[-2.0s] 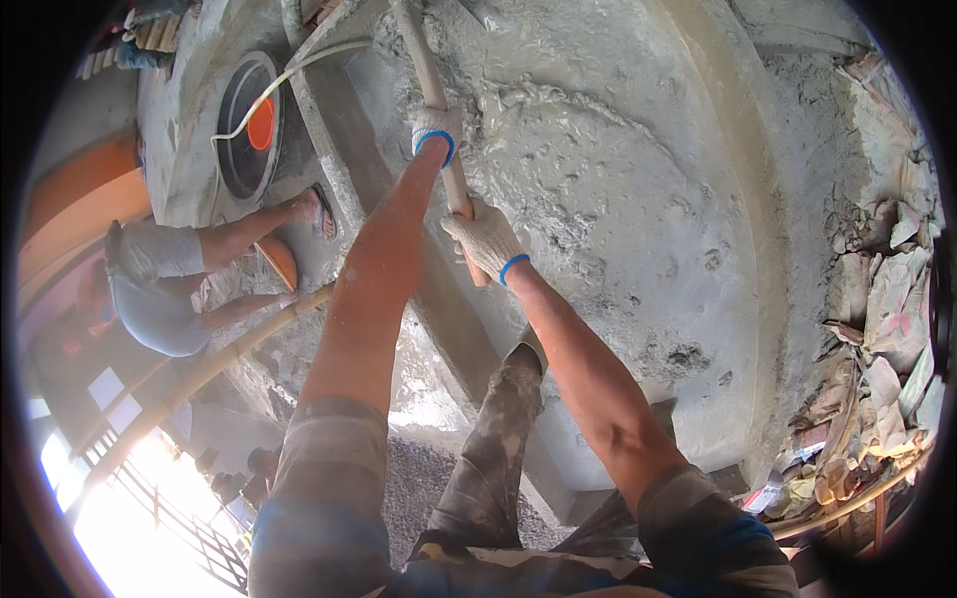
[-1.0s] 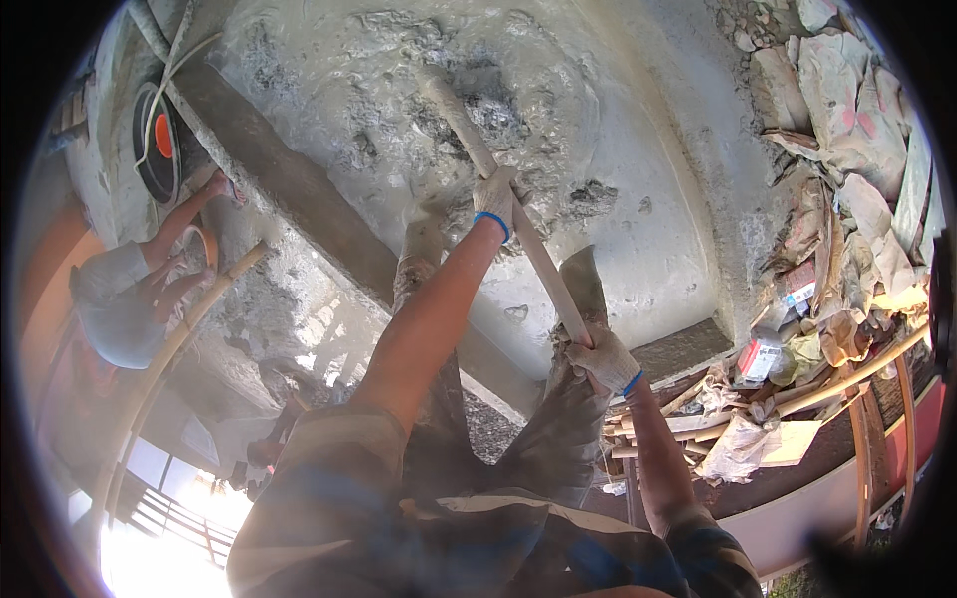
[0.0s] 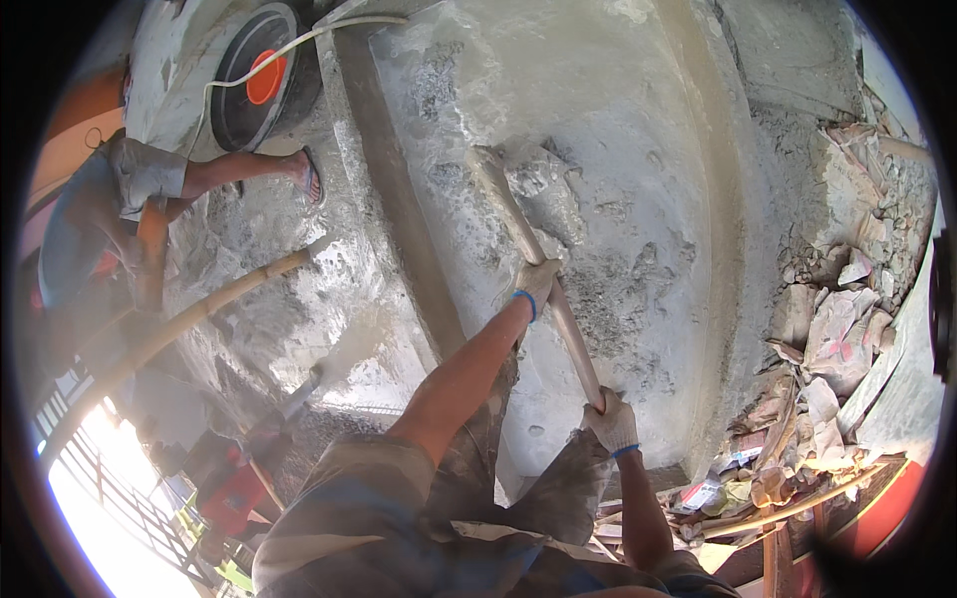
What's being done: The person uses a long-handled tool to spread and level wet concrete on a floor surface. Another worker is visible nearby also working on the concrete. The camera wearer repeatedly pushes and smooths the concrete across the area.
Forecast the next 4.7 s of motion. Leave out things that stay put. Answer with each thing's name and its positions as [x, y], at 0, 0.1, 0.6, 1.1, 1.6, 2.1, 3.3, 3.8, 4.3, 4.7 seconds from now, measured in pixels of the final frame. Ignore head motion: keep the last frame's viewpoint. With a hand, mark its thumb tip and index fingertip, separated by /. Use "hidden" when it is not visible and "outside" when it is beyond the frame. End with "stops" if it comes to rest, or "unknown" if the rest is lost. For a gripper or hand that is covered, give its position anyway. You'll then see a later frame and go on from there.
long wooden-handled hoe: [538, 266] [508, 215] [418, 138] [579, 302] [644, 413] [659, 471] hidden hidden hidden hidden
left hand: [559, 261]/[554, 264] [523, 198]/[518, 202] [434, 137]/[431, 145] [604, 303]/[597, 305] [660, 456]/[651, 452] [439, 424]/[436, 426] [477, 521]/[473, 530] [508, 524]/[508, 522] [449, 494]/[448, 500] [435, 432]/[434, 433]
right hand: [587, 406]/[597, 390] [564, 349]/[572, 333] [420, 209]/[425, 224] [616, 384]/[621, 371] [643, 509]/[649, 498] [626, 524]/[620, 524] [687, 504]/[683, 505] [700, 492]/[697, 494] [684, 515]/[679, 519] [673, 535]/[668, 538]

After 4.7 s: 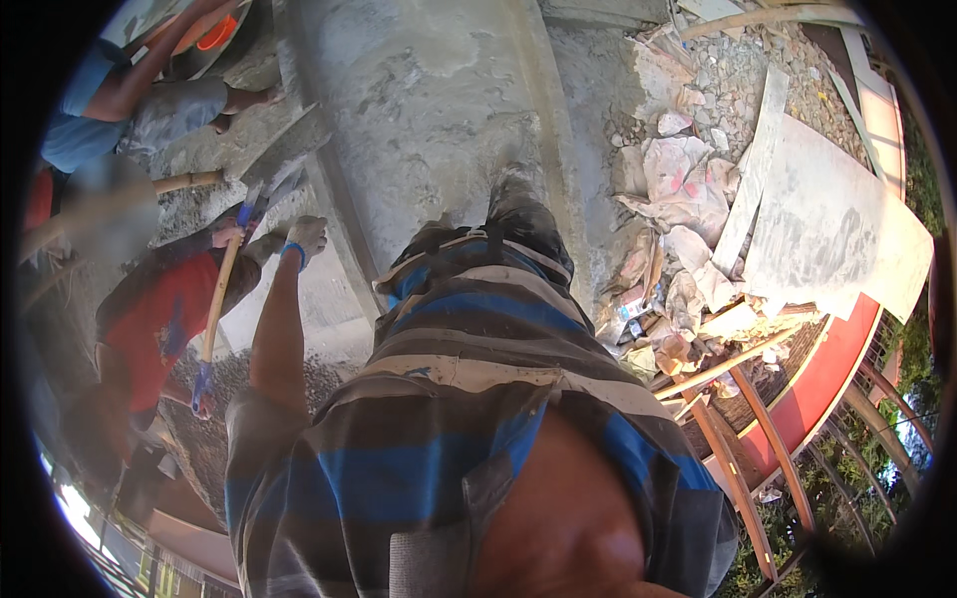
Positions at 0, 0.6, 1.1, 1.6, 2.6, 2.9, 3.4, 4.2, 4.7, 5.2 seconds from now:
long wooden-handled hoe: hidden hidden [534, 162] [432, 21] [364, 56] [415, 118] [395, 138] [374, 44] [365, 58] [411, 139]
left hand: [324, 219]/[324, 225] [325, 179]/[324, 183] [340, 203]/[335, 211] [373, 60]/[375, 75] [365, 75]/[356, 75] [425, 131]/[420, 135] [410, 146]/[404, 152] [389, 74]/[378, 79] [380, 85]/[371, 91] [423, 146]/[417, 149]
right hand: [570, 345]/[570, 358] [569, 292]/[572, 303] [541, 185]/[545, 198] [448, 46]/[449, 61] [373, 91]/[369, 111] [421, 191]/[422, 203] [394, 217]/[403, 223] [371, 103]/[376, 103] [362, 122]/[367, 129] [413, 229]/[418, 239]

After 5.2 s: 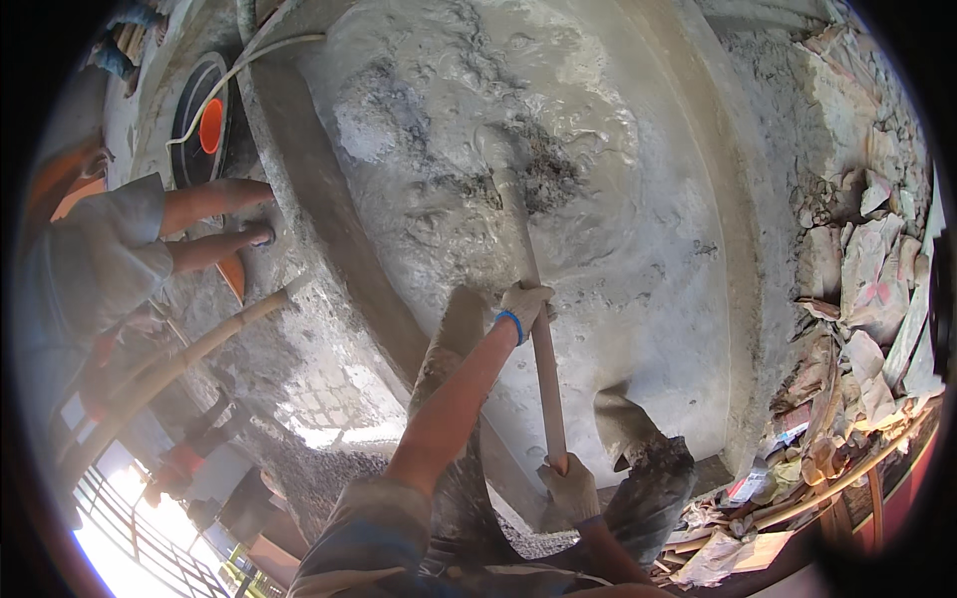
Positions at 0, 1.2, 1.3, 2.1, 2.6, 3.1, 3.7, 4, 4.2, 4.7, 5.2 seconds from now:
long wooden-handled hoe: [529, 284] [412, 149] [409, 148] [439, 194] [547, 325] [482, 230] [376, 141] [369, 165] [411, 208] [539, 328] [452, 232]
left hand: [551, 288]/[542, 289] [449, 183]/[444, 187] [444, 181]/[439, 186] [489, 240]/[479, 243] [560, 299]/[556, 302] [502, 222]/[497, 227] [409, 167]/[408, 175] [409, 202]/[405, 211] [453, 232]/[445, 240] [537, 281]/[534, 283] [467, 211]/[463, 215]
right hand: [541, 466]/[549, 468] [478, 284]/[491, 276] [469, 275]/[482, 269] [479, 332]/[488, 327] [549, 476]/[561, 474] [530, 391]/[543, 384] [423, 250]/[436, 245] [404, 281]/[418, 273] [460, 330]/[472, 331] [566, 480]/[575, 476] [532, 374]/[544, 365]

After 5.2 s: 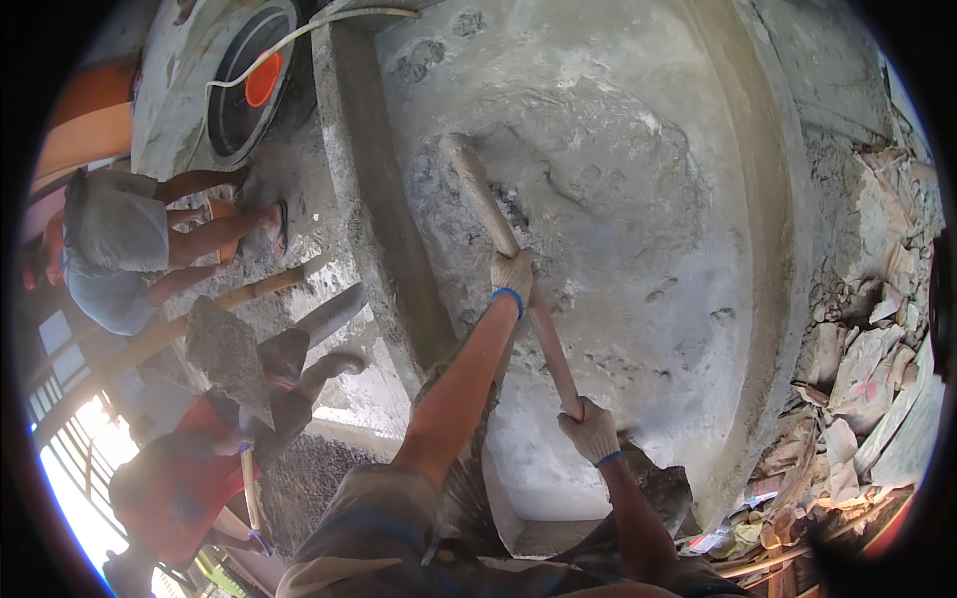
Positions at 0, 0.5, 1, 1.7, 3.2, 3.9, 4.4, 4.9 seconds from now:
long wooden-handled hoe: [514, 266] [462, 133] [518, 225] [580, 333] [586, 374] [549, 272] [488, 157] [548, 238]
left hand: [534, 248]/[526, 250] [493, 198]/[480, 198] [546, 259]/[532, 259] [591, 297]/[587, 298] [593, 323]/[587, 325] [563, 243]/[559, 247] [528, 213]/[515, 219] [575, 267]/[564, 271]
right hand: [563, 419]/[573, 410] [485, 254]/[492, 245] [533, 362]/[541, 366] [587, 497]/[595, 496] [584, 516]/[595, 516] [578, 430]/[587, 426] [505, 293]/[515, 293] [553, 389]/[559, 392]

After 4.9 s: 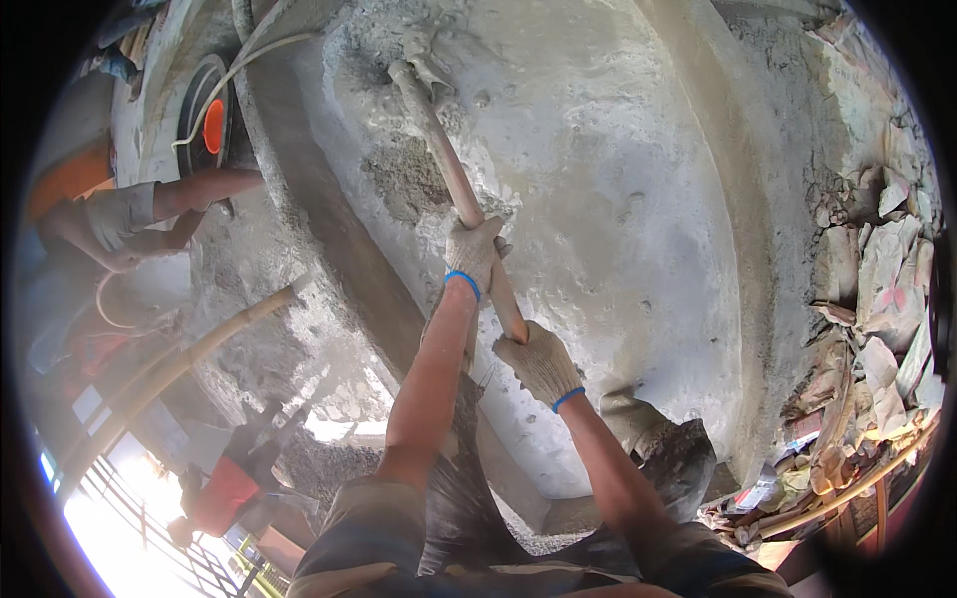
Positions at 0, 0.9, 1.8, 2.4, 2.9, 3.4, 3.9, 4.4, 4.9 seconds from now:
long wooden-handled hoe: [461, 191] [457, 183] [495, 250] [527, 299] [425, 162] [395, 167] [537, 332] [500, 278] [369, 170]
left hand: [500, 214]/[493, 222] [468, 154]/[468, 163] [514, 230]/[510, 239] [534, 253]/[532, 256] [434, 143]/[432, 152] [424, 199]/[416, 203] [532, 267]/[530, 271] [495, 234]/[493, 237] [388, 168]/[386, 176]
right hand: [498, 345]/[514, 349] [502, 363]/[515, 364] [526, 410]/[542, 411] [546, 479]/[560, 480] [477, 325]/[493, 325] [419, 306]/[434, 313] [571, 490]/[588, 492] [570, 454]/[587, 453] [424, 286]/[439, 282]

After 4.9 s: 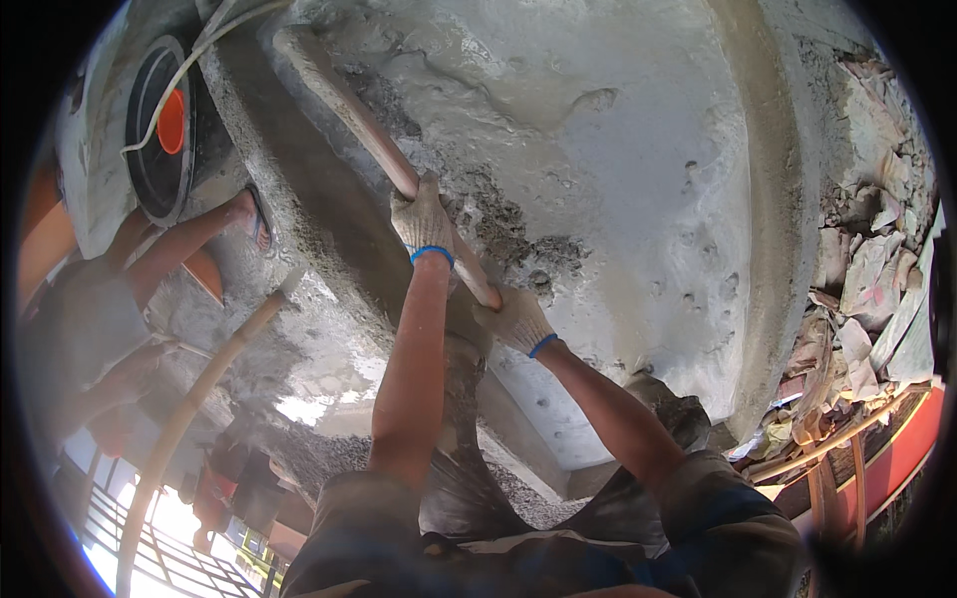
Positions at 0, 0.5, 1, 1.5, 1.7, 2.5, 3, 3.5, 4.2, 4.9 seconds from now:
long wooden-handled hoe: [401, 173] [493, 254] [605, 354] [471, 224] [410, 180] [584, 343] [550, 262] [379, 143] [500, 254] [602, 288]
left hand: [431, 174]/[424, 181] [521, 251]/[506, 253] [591, 292]/[588, 295] [454, 177]/[451, 180] [436, 178]/[426, 180] [566, 277]/[563, 279] [534, 205]/[534, 209] [416, 143]/[408, 150] [519, 235]/[508, 240] [595, 214]/[589, 217]
right hand: [479, 306]/[491, 297] [558, 383]/[567, 369] [650, 501]/[662, 496] [577, 369]/[591, 360] [500, 315]/[514, 312] [635, 485]/[643, 482] [618, 443]/[635, 444] [483, 287]/[497, 279] [565, 384]/[573, 383] [620, 469]/[630, 474]

